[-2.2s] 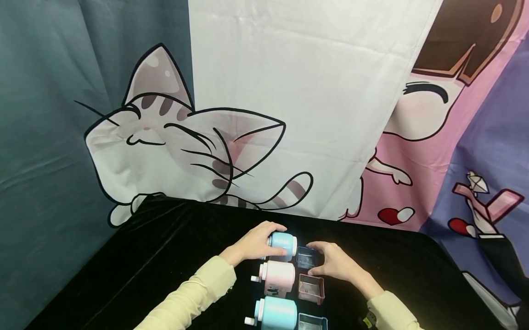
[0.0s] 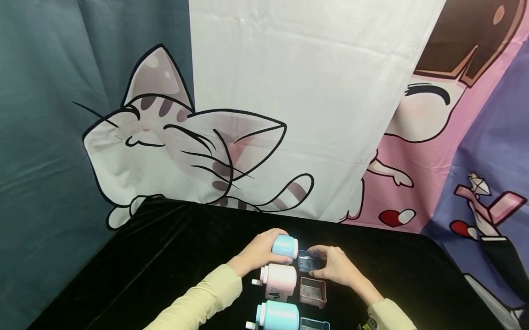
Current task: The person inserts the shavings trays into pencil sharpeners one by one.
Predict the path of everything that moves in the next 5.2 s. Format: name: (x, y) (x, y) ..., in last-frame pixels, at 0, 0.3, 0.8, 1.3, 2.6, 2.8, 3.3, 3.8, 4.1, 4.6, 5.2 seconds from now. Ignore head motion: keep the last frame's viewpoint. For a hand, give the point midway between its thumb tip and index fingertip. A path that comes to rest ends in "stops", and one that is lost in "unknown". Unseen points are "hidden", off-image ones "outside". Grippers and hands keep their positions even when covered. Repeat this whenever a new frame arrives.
transparent dark blue shavings tray: (309, 261) (309, 261) (309, 260) (306, 261) (305, 262) (305, 261) (303, 262) (301, 260) stops
right hand: (309, 265) (309, 265) (308, 264) (305, 264) (302, 266) (301, 265) (299, 265) (297, 263) stops

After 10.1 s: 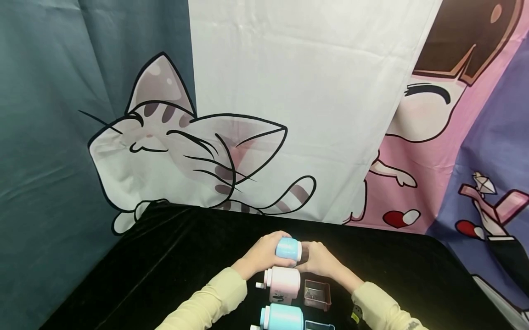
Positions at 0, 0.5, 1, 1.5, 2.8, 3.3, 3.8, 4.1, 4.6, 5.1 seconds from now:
left hand: (293, 252) (293, 251) (292, 247) (293, 245) (299, 265) (297, 271) (295, 277) (295, 279) (295, 281) (295, 285)
right hand: (291, 262) (294, 262) (297, 262) (300, 261) (313, 270) (318, 278) (320, 286) (321, 289) (320, 294) (321, 298)

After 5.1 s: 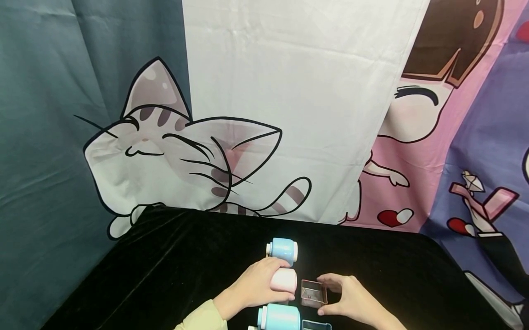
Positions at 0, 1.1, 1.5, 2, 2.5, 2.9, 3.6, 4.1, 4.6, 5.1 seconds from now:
transparent pink shavings tray: (313, 294) (313, 294) (313, 294) (312, 294) (308, 293) (306, 293) (303, 293) (300, 294) stops
right hand: (317, 297) (316, 298) (317, 298) (315, 297) (311, 296) (310, 296) (306, 297) (302, 297) stops

